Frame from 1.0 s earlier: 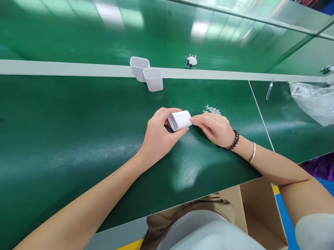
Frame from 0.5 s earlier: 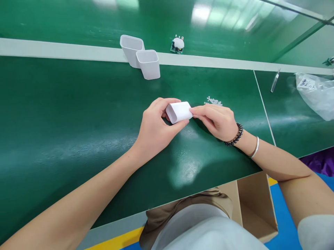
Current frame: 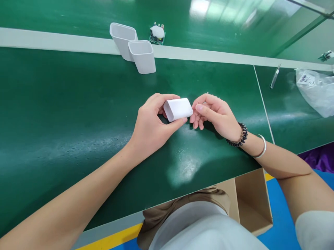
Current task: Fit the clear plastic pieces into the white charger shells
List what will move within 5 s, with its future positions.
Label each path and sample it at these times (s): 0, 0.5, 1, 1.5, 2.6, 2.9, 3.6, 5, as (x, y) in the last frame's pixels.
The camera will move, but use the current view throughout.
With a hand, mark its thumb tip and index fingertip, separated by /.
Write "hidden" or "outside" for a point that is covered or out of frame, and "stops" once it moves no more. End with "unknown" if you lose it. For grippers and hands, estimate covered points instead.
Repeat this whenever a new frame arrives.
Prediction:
white charger shell: hidden hidden (171, 118) (177, 120) (178, 119) (182, 119) (261, 247) (245, 222)
left hand: (185, 120)/(182, 103) (187, 120)/(183, 103) (189, 121)/(182, 106) (191, 126)/(185, 110) (191, 129)/(182, 113) (192, 130)/(182, 113) (246, 223)/(238, 194) (206, 176)/(204, 182)
right hand: (195, 105)/(194, 111) (190, 111)/(194, 112) (191, 114)/(194, 117) (188, 124)/(193, 126) (190, 127)/(191, 129) (189, 125)/(190, 129) (239, 222)/(232, 200) (202, 199)/(209, 191)

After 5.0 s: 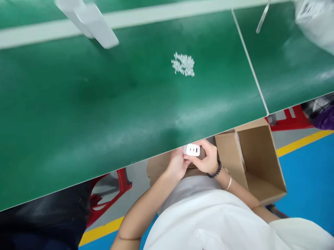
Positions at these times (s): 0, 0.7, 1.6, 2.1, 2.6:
white charger shell: (192, 150) outside hidden hidden hidden
white charger shell: (99, 26) (99, 26) (128, 62) (131, 78) (142, 86)
left hand: (189, 140)/(190, 147) outside (132, 65)/(128, 70) (139, 80)/(133, 75) (142, 78)/(135, 71)
right hand: (185, 159)/(191, 152) (192, 40)/(190, 43) (193, 65)/(194, 66) (196, 62)/(195, 64) (197, 61)/(197, 67)

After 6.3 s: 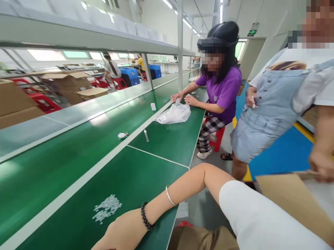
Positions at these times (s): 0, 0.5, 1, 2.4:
right hand: outside outside outside (157, 170)/(149, 146)

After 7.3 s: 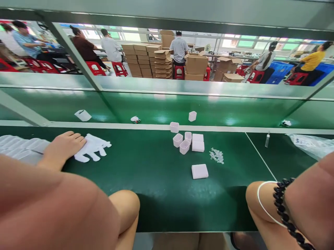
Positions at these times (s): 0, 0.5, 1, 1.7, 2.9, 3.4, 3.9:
white charger shell: (200, 171) (200, 171) (200, 171) (195, 166) (196, 168) (195, 166) (195, 163)

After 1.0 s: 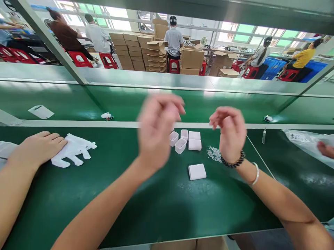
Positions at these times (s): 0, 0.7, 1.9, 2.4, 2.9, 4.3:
white charger shell: (197, 172) (192, 166) (193, 168) (192, 167) (192, 164) (162, 118)
left hand: (170, 134)/(173, 124) (194, 170)/(199, 160) (198, 173)/(198, 162) (197, 172)/(197, 162) (195, 164)/(198, 159) (165, 116)/(163, 112)
right hand: (233, 121)/(224, 115) (210, 155)/(209, 155) (200, 158)/(200, 161) (201, 161)/(200, 164) (206, 149)/(207, 152) (211, 141)/(210, 145)

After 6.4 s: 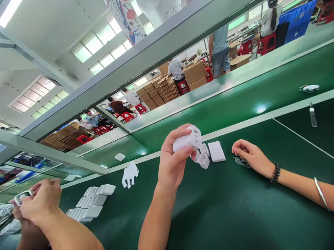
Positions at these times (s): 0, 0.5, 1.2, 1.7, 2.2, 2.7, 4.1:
white charger shell: (188, 141) (193, 146) (185, 147) (189, 129) (181, 133) stops
white charger shell: (190, 143) (190, 143) (190, 143) (190, 143) (189, 142) (220, 177) (220, 181)
left hand: (192, 148)/(189, 134) (187, 155)/(186, 144) (184, 160)/(179, 151) (196, 126)/(194, 123) (192, 137)/(191, 134) (221, 178)/(221, 174) (223, 180)/(222, 174)
right hand: (232, 148)/(233, 151) (232, 148)/(234, 152) (231, 148)/(234, 152) (233, 147)/(234, 152) (234, 149)/(234, 152) (232, 155)/(233, 158) (224, 184)/(232, 185)

